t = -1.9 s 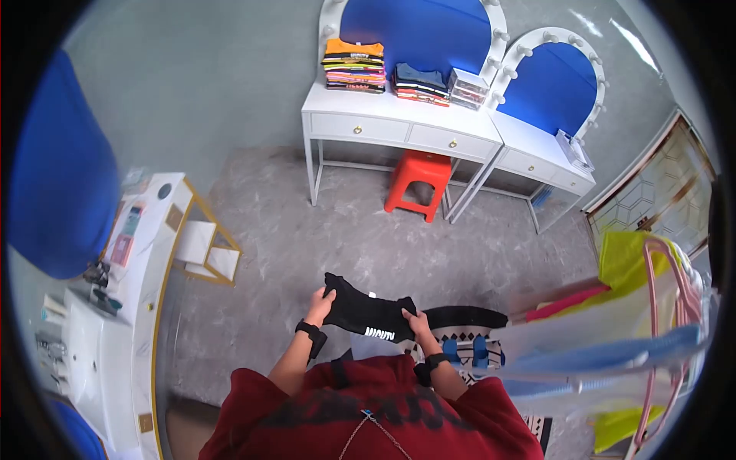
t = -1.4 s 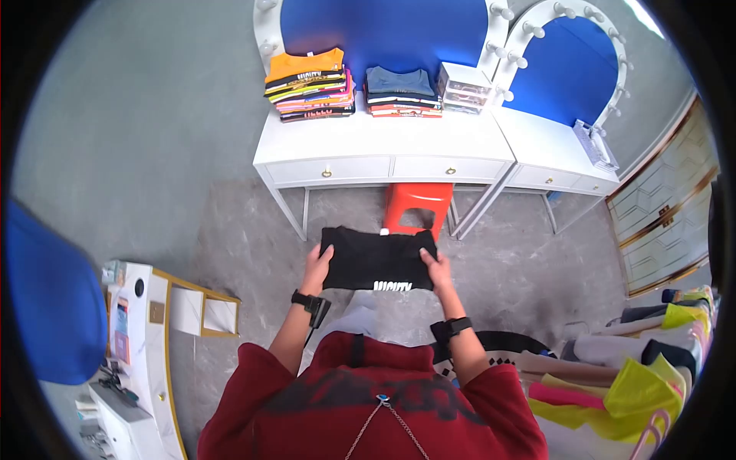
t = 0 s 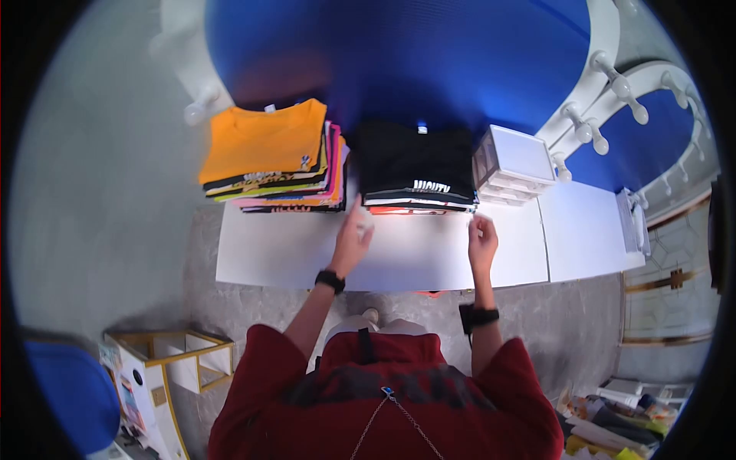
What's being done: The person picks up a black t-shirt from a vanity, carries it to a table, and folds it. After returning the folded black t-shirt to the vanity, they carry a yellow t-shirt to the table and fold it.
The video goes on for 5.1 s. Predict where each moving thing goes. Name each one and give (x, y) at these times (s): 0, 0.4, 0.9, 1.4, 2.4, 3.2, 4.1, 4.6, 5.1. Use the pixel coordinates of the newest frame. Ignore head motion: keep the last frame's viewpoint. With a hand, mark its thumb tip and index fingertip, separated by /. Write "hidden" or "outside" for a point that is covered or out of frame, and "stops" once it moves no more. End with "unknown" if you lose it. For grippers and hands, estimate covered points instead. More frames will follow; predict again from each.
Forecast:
left hand: (372, 231)/(359, 202) (348, 384)/(338, 377) outside outside outside outside outside outside unknown
right hand: (473, 224)/(475, 218) (393, 348)/(389, 339) (352, 407)/(352, 403) outside outside outside outside outside unknown

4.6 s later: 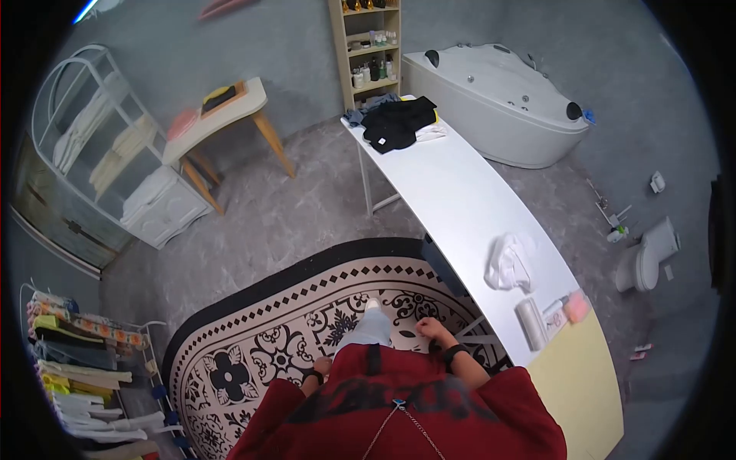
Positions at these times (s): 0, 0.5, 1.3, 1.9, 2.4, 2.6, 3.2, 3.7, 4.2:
black t-shirt with purple and white print: (398, 122) (398, 122) (396, 107) (388, 141) (406, 174) (428, 228) (485, 402) (562, 448) outside
left hand: (332, 361)/(331, 363) (340, 214)/(336, 212) (387, 123)/(384, 105) (386, 149)/(396, 141) (417, 156)/(423, 163) (442, 203)/(450, 213) (468, 372)/(483, 383) (565, 445)/(564, 449) outside/(587, 452)
right hand: (416, 327)/(415, 328) (400, 185)/(407, 186) (403, 108)/(402, 110) (397, 138)/(402, 136) (404, 202)/(431, 195) (424, 276)/(450, 275) (502, 426)/(511, 424) (564, 457)/(570, 458) outside

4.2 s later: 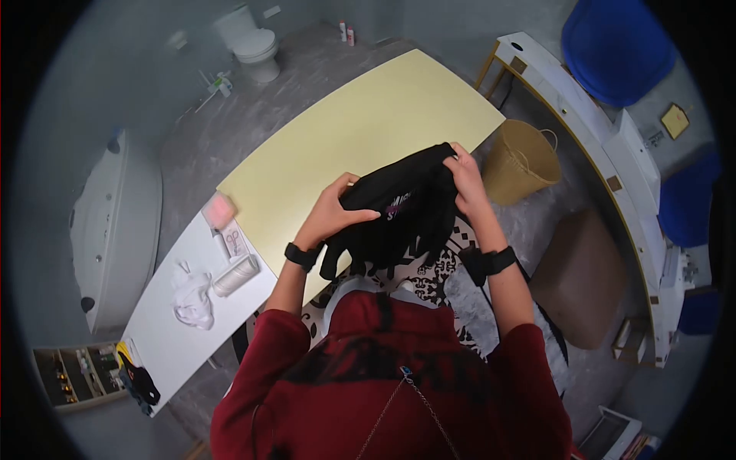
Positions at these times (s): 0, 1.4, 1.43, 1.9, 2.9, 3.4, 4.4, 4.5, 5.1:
black t-shirt with purple and white print: (397, 213) (384, 127) (385, 125) (369, 135) (387, 127) (364, 127) (351, 133) (348, 125) (349, 133)
left hand: (373, 210)/(359, 190) (378, 132)/(375, 130) (375, 131)/(372, 130) (322, 135)/(331, 124) (309, 170)/(308, 162) (299, 152)/(281, 150) (287, 189)/(271, 190) (311, 173)/(291, 166) (290, 175)/(276, 169)
right hand: (442, 159)/(437, 149) (378, 112)/(353, 104) (382, 112)/(354, 99) (383, 153)/(369, 156) (412, 87)/(406, 87) (391, 82)/(391, 73) (383, 151)/(376, 115) unknown

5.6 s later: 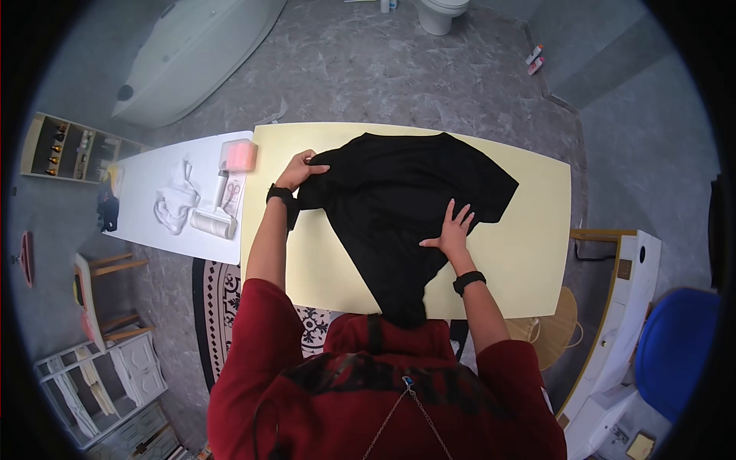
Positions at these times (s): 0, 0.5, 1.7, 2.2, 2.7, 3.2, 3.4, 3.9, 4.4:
black t-shirt with purple and white print: (403, 207) (401, 206) (400, 203) (399, 218) (400, 227) (399, 228) (401, 232) (398, 223) (401, 218)
left hand: (327, 166)/(322, 166) (307, 165)/(307, 145) (378, 273)/(368, 272) (313, 255)/(318, 259) (312, 283)/(304, 290) (305, 289)/(300, 287) (311, 277)/(304, 259) (333, 221)/(333, 174) (328, 227)/(331, 170)

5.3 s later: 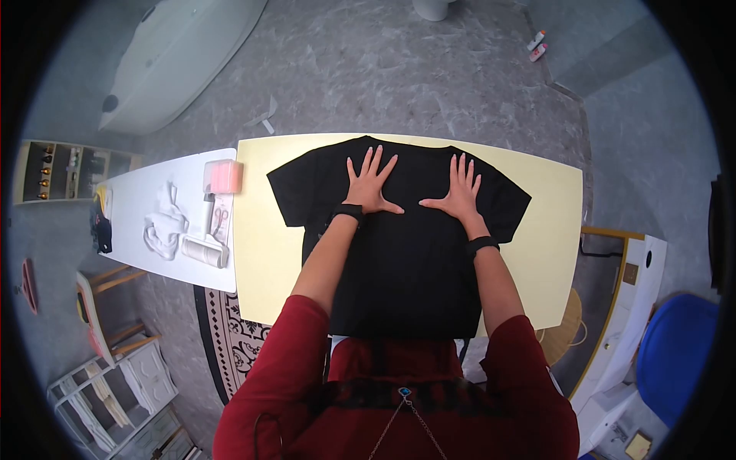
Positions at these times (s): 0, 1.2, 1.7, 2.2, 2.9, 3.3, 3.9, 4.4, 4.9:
black t-shirt with purple and white print: (397, 230) (389, 246) (409, 244) (410, 240) (403, 248) (406, 257) (405, 254) (406, 250) (414, 247)
left hand: (399, 211)/(393, 156) (318, 178)/(316, 168) (409, 190)/(411, 175) (369, 201)/(379, 161) (340, 327)/(329, 317) (355, 352)/(350, 351) (347, 337)/(340, 325) (346, 342)/(343, 335) (348, 290)/(351, 286)
right hand: (424, 204)/(458, 155) (393, 207)/(406, 175) (402, 195)/(407, 189) (417, 188)/(419, 182) (422, 187)/(432, 178) (427, 179)/(438, 171) (419, 198)/(438, 176) (424, 202)/(448, 177) (421, 229)/(445, 200)

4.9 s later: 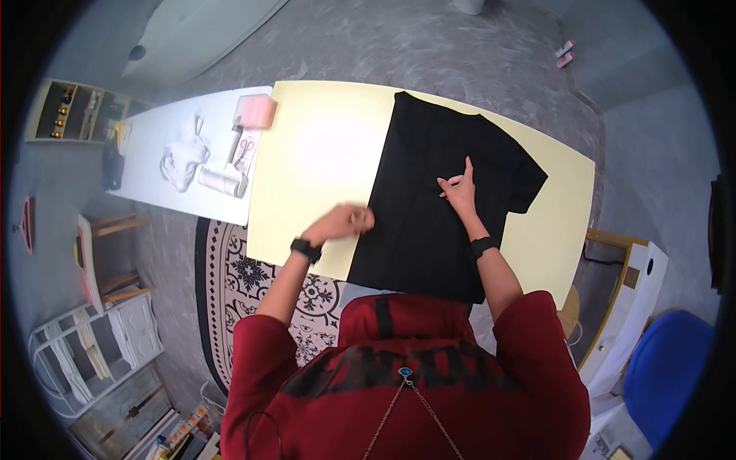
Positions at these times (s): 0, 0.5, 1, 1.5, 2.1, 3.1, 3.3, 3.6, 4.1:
left hand: (368, 224)/(371, 221) (401, 102)/(398, 98) (418, 116)/(420, 93) (429, 187)/(433, 143) (463, 169)/(455, 153) (445, 162)/(434, 166) (443, 163)/(434, 165) (453, 185)/(443, 162) (425, 161)/(426, 141)
right hand: (443, 181)/(469, 157) (434, 171)/(453, 143) (467, 160)/(483, 143) (538, 176)/(543, 175) (453, 133)/(457, 128) (501, 137)/(502, 132) (503, 134)/(504, 127) (477, 155)/(477, 146) (465, 169)/(476, 150)

